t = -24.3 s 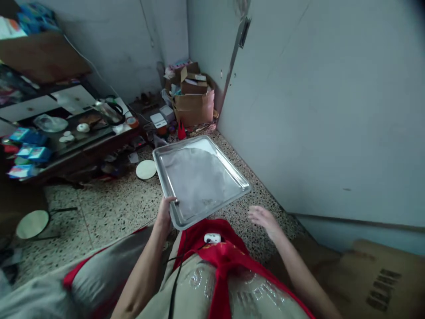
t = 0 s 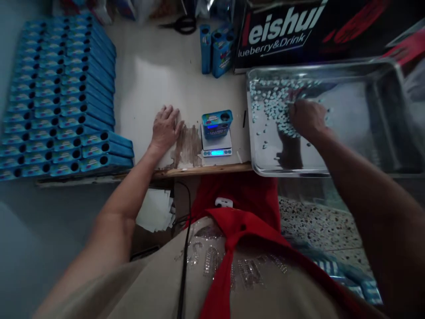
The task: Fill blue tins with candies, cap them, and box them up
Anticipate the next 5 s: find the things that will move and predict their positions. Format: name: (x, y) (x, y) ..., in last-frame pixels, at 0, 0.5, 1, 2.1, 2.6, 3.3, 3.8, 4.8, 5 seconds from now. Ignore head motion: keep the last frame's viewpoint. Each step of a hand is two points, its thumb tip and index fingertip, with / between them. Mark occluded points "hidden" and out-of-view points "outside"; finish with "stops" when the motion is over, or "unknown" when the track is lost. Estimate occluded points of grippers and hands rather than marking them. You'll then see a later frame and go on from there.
blue candy tin: (216, 124) (216, 124) (211, 123) (269, 76) (218, 123) (218, 123) (218, 123) (239, 96) (221, 121)
handful of pale candies: (294, 113) (302, 110) (304, 102) (277, 103) hidden hidden hidden hidden hidden
left hand: (184, 122)/(180, 111) (186, 120)/(180, 113) (213, 132)/(206, 116) (258, 93)/(253, 70) (207, 130)/(188, 101) (190, 106)/(178, 105) (190, 121)/(185, 116) (235, 110)/(225, 95) (220, 129)/(208, 112)
right hand: (291, 101)/(297, 110) (301, 86)/(306, 101) (315, 74)/(298, 95) (282, 88)/(288, 87) (297, 95)/(304, 86) (273, 116)/(271, 112) (262, 106)/(262, 102) (269, 99)/(270, 97) (287, 91)/(285, 90)

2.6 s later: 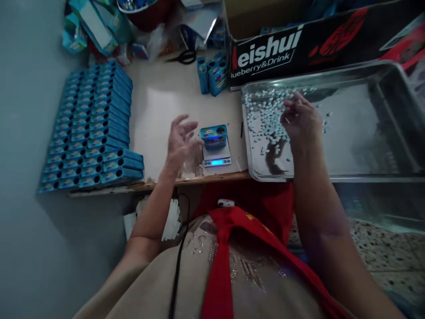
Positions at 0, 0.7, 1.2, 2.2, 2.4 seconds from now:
blue candy tin: (214, 136) (214, 136) (214, 136) (230, 114) (215, 136)
left hand: (205, 144)/(189, 119) (190, 124)/(181, 123) (191, 136)/(188, 131) (230, 124)/(221, 112) (217, 141)/(207, 127)
right hand: (290, 105)/(296, 97) (270, 125)/(267, 122) (257, 118)/(256, 115) (264, 111)/(265, 109) (279, 103)/(277, 102)

